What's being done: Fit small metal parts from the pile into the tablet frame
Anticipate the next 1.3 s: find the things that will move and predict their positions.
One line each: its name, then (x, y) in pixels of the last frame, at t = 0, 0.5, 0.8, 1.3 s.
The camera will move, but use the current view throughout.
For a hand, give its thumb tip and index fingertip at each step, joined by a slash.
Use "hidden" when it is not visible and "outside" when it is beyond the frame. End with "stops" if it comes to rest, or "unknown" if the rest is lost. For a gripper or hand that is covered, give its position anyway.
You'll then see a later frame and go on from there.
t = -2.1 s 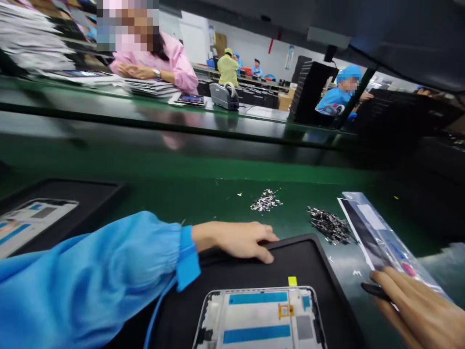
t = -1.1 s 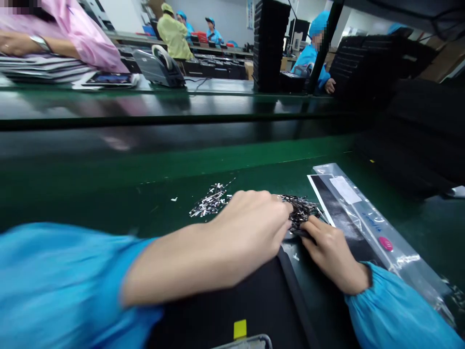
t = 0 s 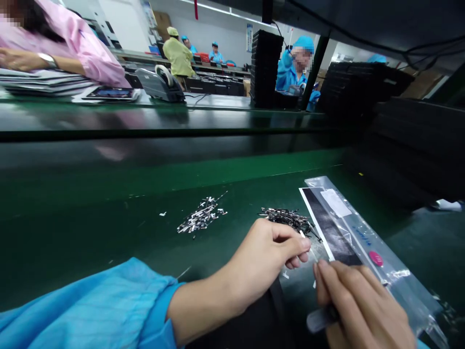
black tweezers: (323, 318) outside outside outside
small thin metal part: (305, 242) (344, 289) (384, 335) hidden
left hand: (313, 240)/(310, 263) (352, 305)/(352, 314) (371, 335)/outside outside

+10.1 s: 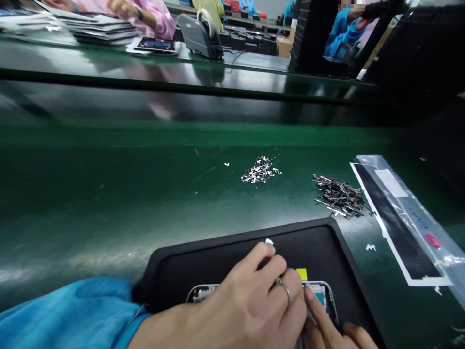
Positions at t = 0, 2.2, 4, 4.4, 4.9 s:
black foam tray: (254, 281) (254, 281) (239, 292) (170, 231) outside
silver tablet frame with blue strips: (262, 310) (262, 310) (246, 314) (152, 232) outside
left hand: (292, 291)/(290, 302) (283, 281)/(276, 293) (202, 251)/(207, 258) (14, 216)/(44, 216) outside

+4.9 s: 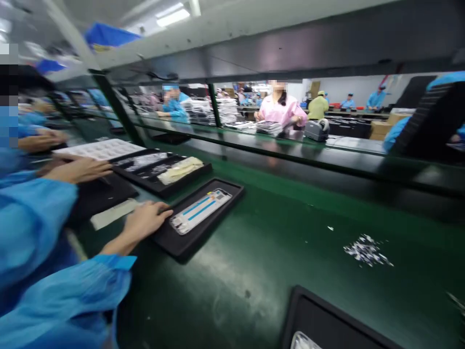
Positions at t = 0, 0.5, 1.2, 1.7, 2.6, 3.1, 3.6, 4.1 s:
black foam tray: (334, 328) outside outside stops
silver tablet frame with blue strips: (305, 342) outside hidden hidden outside stops

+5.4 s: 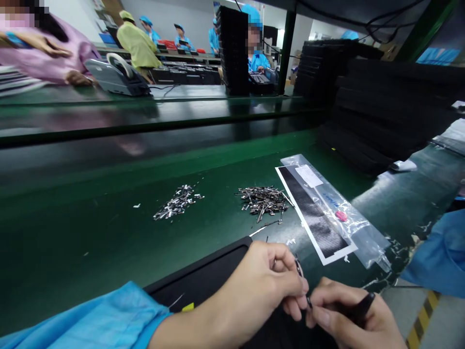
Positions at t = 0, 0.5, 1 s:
small thin metal part: (303, 283) (274, 294) (175, 332)
left hand: (309, 289)/(303, 287) (273, 308)/(268, 332) (155, 346)/outside

